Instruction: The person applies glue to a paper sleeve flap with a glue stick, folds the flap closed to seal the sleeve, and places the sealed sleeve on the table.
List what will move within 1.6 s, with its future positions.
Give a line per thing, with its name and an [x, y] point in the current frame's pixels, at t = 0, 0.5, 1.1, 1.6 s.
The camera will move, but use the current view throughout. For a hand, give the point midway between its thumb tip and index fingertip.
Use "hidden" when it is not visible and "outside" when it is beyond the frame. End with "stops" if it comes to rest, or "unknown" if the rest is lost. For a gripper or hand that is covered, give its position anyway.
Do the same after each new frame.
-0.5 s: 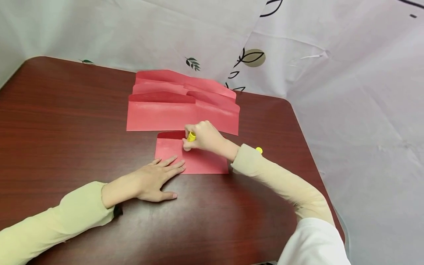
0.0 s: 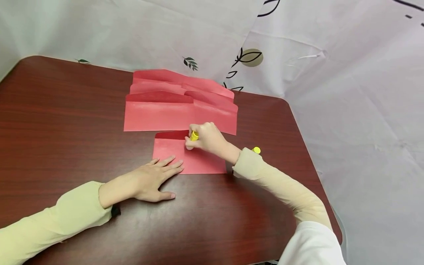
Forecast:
yellow glue stick: [193, 138] [195, 137] [203, 140] [228, 140]
right hand: [186, 139] [186, 137] [195, 141] [219, 141]

